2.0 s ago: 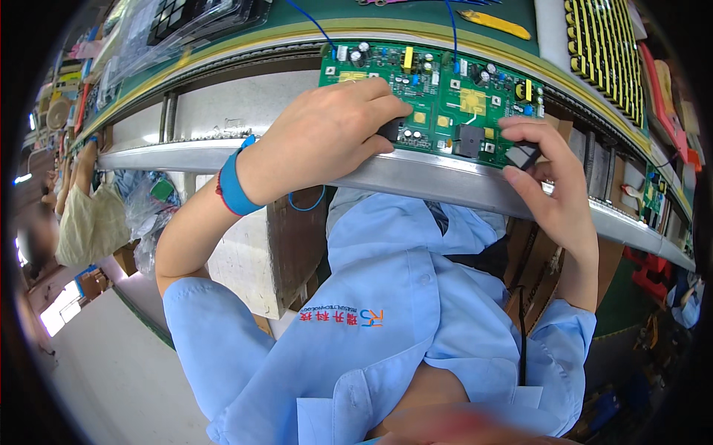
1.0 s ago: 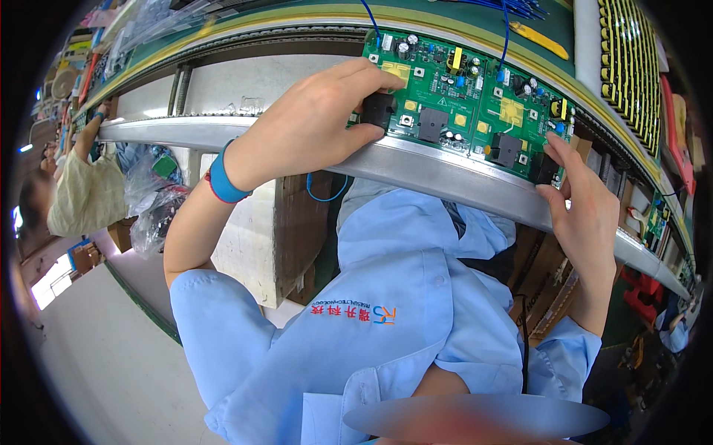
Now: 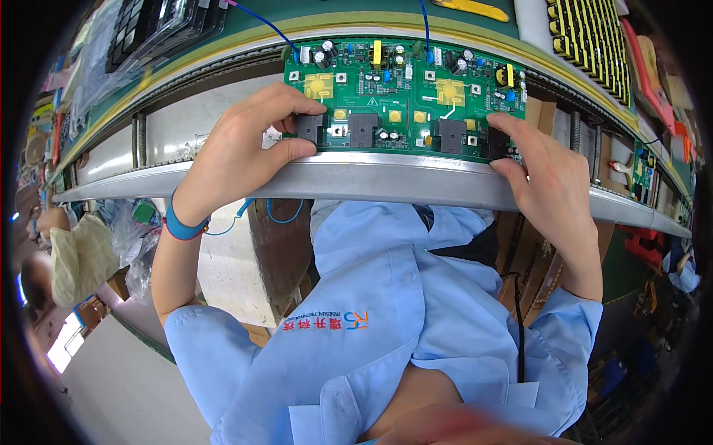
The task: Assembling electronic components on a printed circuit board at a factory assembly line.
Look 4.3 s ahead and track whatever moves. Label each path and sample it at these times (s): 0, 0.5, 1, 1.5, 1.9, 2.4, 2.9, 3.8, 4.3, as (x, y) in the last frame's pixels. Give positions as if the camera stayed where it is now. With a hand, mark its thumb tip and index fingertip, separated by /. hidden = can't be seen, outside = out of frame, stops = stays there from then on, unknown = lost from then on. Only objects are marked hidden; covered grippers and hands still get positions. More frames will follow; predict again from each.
green circuit board with blue wire: (349, 95) (407, 97) (448, 101) stops
green circuit board with blue wire: (470, 102) (562, 126) (616, 153) (633, 166) (647, 177) (655, 183) (647, 160) stops
black box relay: (499, 142) (580, 167) (620, 182) (636, 192) hidden hidden hidden hidden hidden
left hand: (307, 150)/(316, 111) (367, 150)/(386, 112) (404, 119)/(429, 70) (404, 14)/outside (405, 39)/(415, 29) (397, 40)/(408, 31) (374, 71)/(390, 59) (356, 74)/(367, 58) (356, 70)/(368, 55)
right hand: (504, 164)/(497, 124) (583, 183)/(582, 153) (625, 198)/(627, 172) (637, 205)/(640, 181) (650, 210)/(653, 190) (670, 185)/(673, 172) (553, 115)/(545, 93) (521, 165)/(501, 104) (520, 158)/(504, 74)

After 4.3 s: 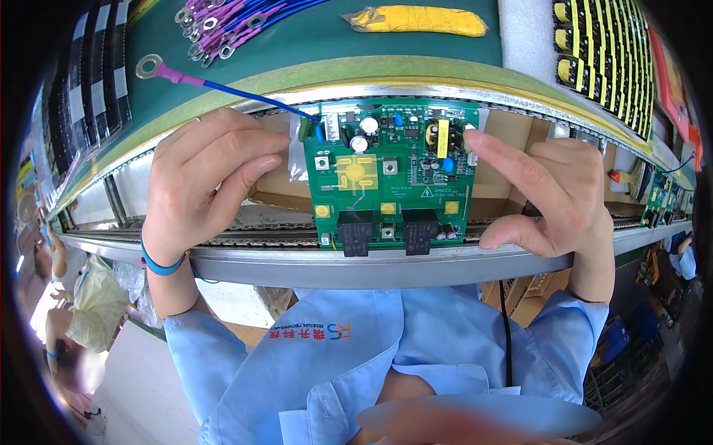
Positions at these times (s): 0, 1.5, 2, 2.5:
left hand: (269, 159)/(275, 140) (277, 166)/(289, 148) (272, 159)/(282, 141) (271, 157)/(278, 140)
right hand: (477, 254)/(472, 136) (473, 330)/(445, 139) (497, 220)/(500, 224) (544, 257)/(558, 257)

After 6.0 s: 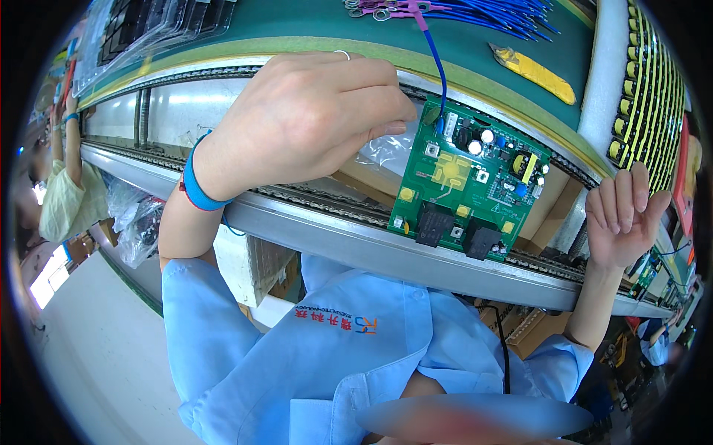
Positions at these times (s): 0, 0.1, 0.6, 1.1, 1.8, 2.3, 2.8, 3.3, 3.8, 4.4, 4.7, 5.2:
left hand: (381, 129)/(397, 116) (381, 129)/(397, 116) (382, 126)/(396, 114) (377, 123)/(393, 112) (372, 122)/(390, 107) (372, 115)/(394, 105) (373, 118)/(395, 106) (371, 120)/(391, 108) (379, 122)/(387, 109) (369, 84)/(377, 74) (380, 72)/(381, 60) (387, 66)/(386, 54)

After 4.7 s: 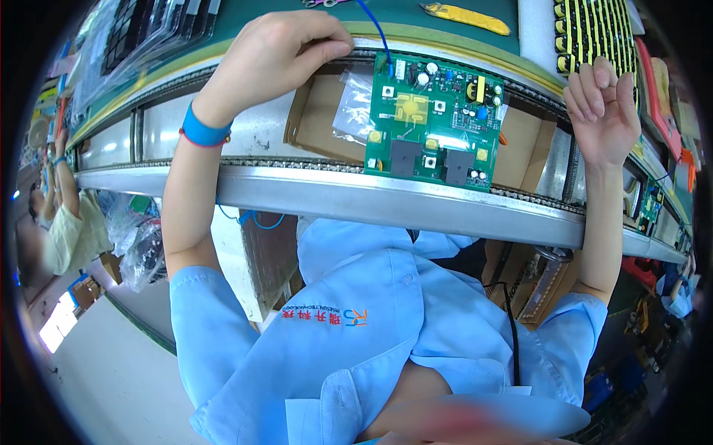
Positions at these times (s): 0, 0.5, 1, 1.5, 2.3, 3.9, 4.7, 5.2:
right hand: (627, 72)/(605, 88) (603, 67)/(571, 61) (640, 73)/(618, 48) unknown

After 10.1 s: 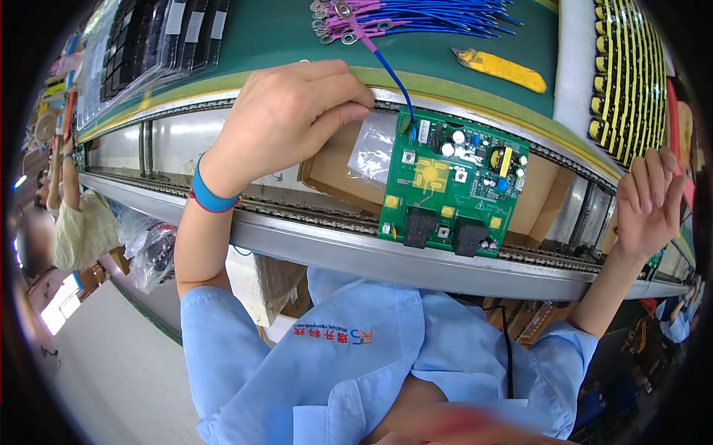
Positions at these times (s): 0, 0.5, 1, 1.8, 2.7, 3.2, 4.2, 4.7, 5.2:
green circuit board with blue wire: (457, 181) (457, 181) (457, 181) (457, 181) (457, 181) (457, 181) (527, 207) (622, 229) (640, 239)
left hand: (355, 108)/(358, 100) (384, 198)/(415, 160) (379, 197)/(411, 147) (389, 178)/(408, 122) (391, 228)/(333, 193) (381, 176)/(373, 169) (389, 151)/(371, 139) (390, 160)/(377, 151) (392, 156)/(386, 149)
right hand: (680, 178)/(670, 169) (677, 183)/(671, 175) (677, 180)/(672, 177) (676, 182)/(673, 177) (677, 180)/(668, 173) (675, 177)/(660, 158) (479, 184)/(473, 173) (592, 213)/(596, 210) (619, 216)/(624, 219)

